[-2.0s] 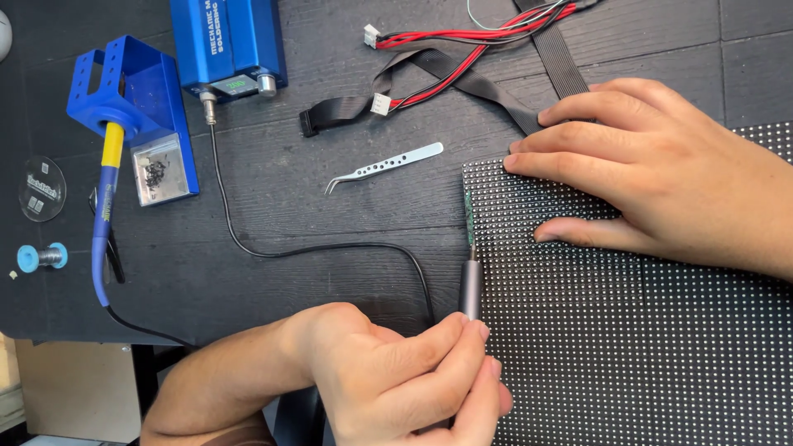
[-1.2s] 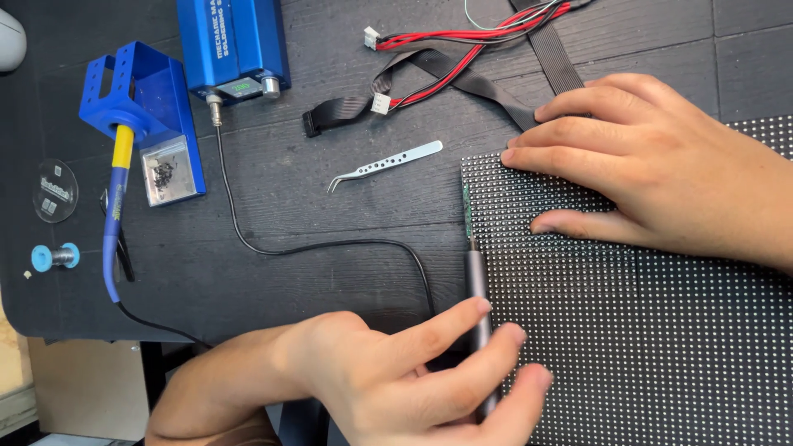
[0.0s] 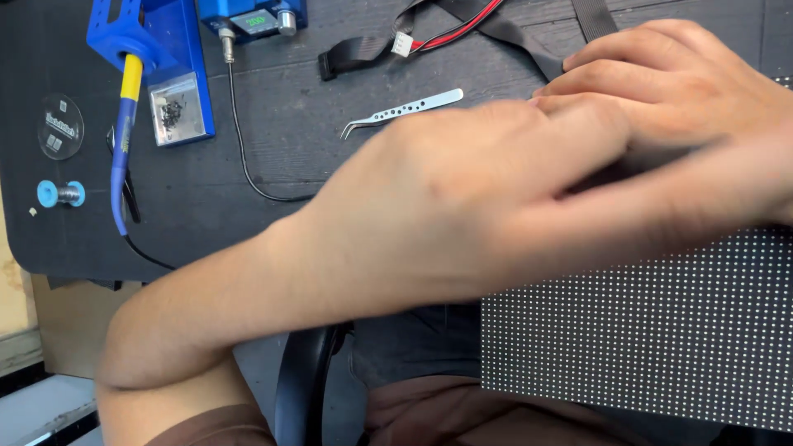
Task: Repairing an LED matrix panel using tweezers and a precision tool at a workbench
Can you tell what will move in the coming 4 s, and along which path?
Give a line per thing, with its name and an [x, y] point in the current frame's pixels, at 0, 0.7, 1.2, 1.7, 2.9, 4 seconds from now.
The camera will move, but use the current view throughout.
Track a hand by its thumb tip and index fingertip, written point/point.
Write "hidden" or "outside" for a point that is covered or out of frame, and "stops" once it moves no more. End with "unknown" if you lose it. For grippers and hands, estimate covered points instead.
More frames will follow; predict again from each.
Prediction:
left hand: [641, 201]/[658, 151] [570, 157]/[522, 112] [633, 172]/[610, 94] unknown

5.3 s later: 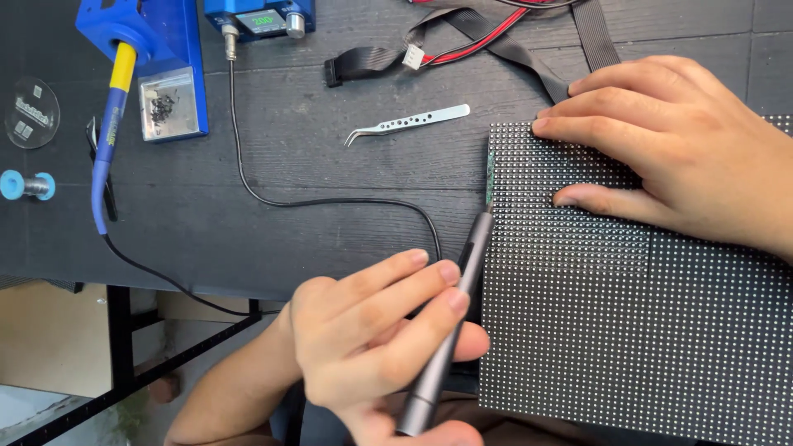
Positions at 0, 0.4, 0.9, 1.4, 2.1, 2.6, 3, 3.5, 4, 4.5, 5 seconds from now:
grey pen-shaped precision tool: [450, 322] [473, 322] [336, 73] [378, 81] stops
silver curved tweezers: [409, 121] [409, 121] [409, 121] [409, 121] [458, 96] [444, 134] [445, 134] [437, 140] [421, 183] [436, 236] [436, 266]
left hand: [482, 383]/[458, 347] [509, 333]/[509, 434] [335, 85]/[270, 81] [387, 114]/[383, 104] [472, 114]/[448, 98] [456, 159]/[450, 138] [454, 159]/[452, 139] [454, 161]/[443, 141] [448, 192]/[426, 184] [457, 219]/[436, 232] [466, 231]/[460, 250]

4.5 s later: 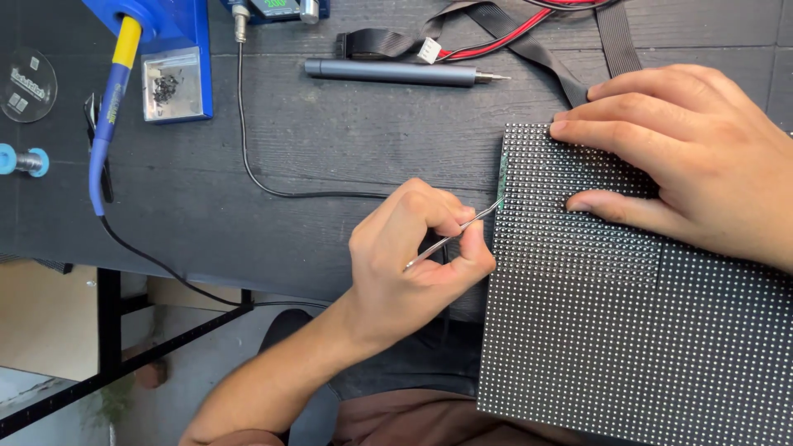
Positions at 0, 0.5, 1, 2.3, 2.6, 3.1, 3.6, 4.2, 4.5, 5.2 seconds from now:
silver curved tweezers: [451, 237] [448, 266] [486, 311] [487, 116] [484, 119] [457, 147] [433, 214] [437, 141] [462, 41] [450, 77]
left hand: [471, 220]/[451, 232] [480, 233]/[475, 252] [503, 246]/[501, 268] [484, 139]/[512, 77] [486, 143]/[493, 82] [463, 159]/[449, 126] [456, 220]/[423, 213] [471, 154]/[411, 82] [486, 47]/[446, 17] [485, 78]/[458, 69]
right hand: [573, 206]/[559, 131] [573, 210]/[560, 133] [580, 210]/[564, 133] [565, 199]/[552, 127] [566, 200]/[553, 128] [566, 202]/[556, 128] [572, 208]/[558, 133] [575, 208]/[558, 128] [599, 248]/[584, 184] unknown

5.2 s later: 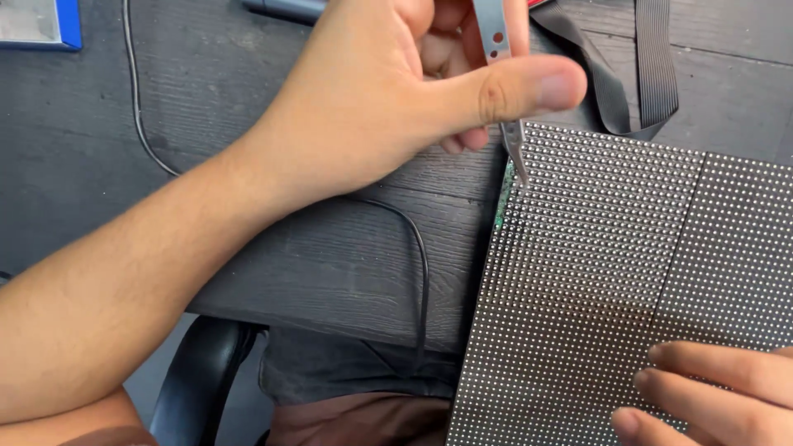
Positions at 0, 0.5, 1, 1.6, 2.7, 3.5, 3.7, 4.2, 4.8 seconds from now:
silver curved tweezers: [502, 74] [511, 60] [534, 110] [503, 133] [508, 152] [621, 107] [656, 114] [638, 144] [637, 147]
left hand: [566, 88]/[514, 62] [549, 76]/[561, 35] [545, 164]/[547, 139] [509, 180]/[529, 173] [509, 191]/[516, 185] [573, 157]/[707, 89] [598, 164]/[710, 145] [567, 175]/[691, 173] [562, 175]/[655, 189]

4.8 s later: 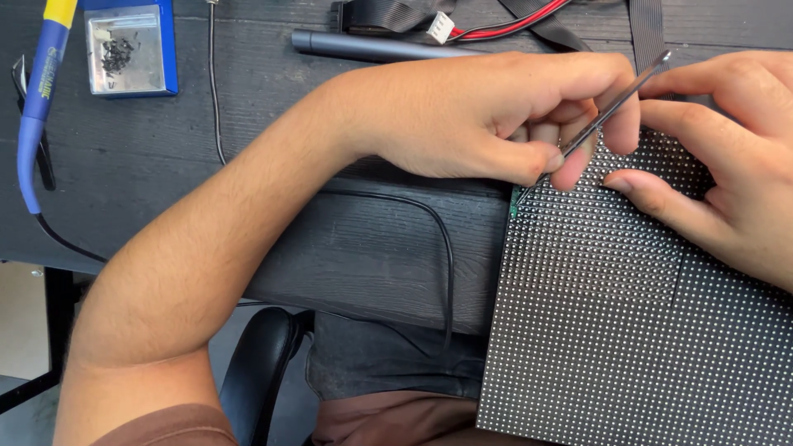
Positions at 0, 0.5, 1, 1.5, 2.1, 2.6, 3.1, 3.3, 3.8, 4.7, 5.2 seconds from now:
silver curved tweezers: [595, 125] [588, 124] [558, 116] [476, 165] [459, 256] [516, 305] [494, 273] [483, 256] [540, 84] [507, 122] [482, 145]
left hand: [541, 154]/[612, 157] [544, 160]/[603, 159] [533, 164]/[555, 159] [497, 189]/[494, 176] [492, 240]/[490, 253] [512, 261]/[526, 278] [540, 255]/[560, 258] [518, 229]/[536, 218] [546, 135]/[556, 74] [522, 166]/[509, 102] [501, 182]/[473, 133]

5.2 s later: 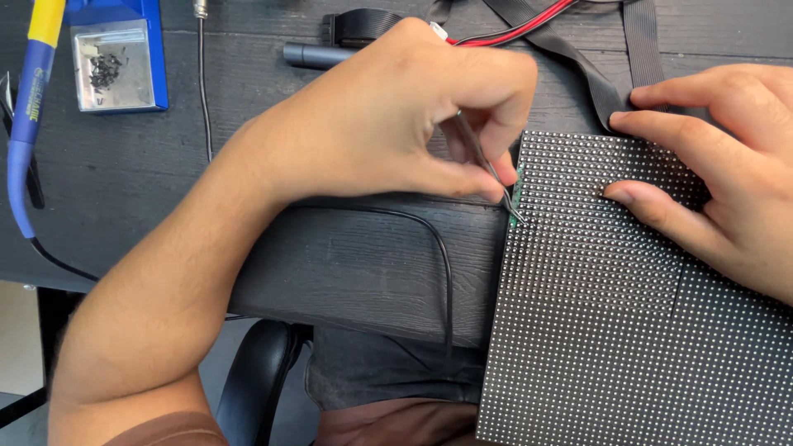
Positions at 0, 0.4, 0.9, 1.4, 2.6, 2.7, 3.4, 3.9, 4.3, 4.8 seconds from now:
silver curved tweezers: [483, 164] [464, 198] [464, 212] [470, 257] [440, 184] [490, 110] [598, 90] [616, 159] [628, 172] [644, 108]
left hand: [503, 199]/[474, 153] [492, 207]/[448, 190] [485, 217]/[445, 214] [491, 247]/[456, 274] [494, 194]/[424, 154] [549, 151]/[503, 88] [619, 117]/[647, 102] [618, 185]/[642, 158] [598, 179]/[683, 159] [599, 154]/[630, 114]
right hand: [612, 188]/[617, 118] [610, 191]/[618, 120] [613, 184]/[623, 119] [618, 193]/[628, 123] [617, 190]/[625, 123] [614, 189]/[623, 123] [609, 184]/[626, 117] [612, 186]/[616, 142] [610, 179]/[623, 102] [615, 185]/[607, 106]

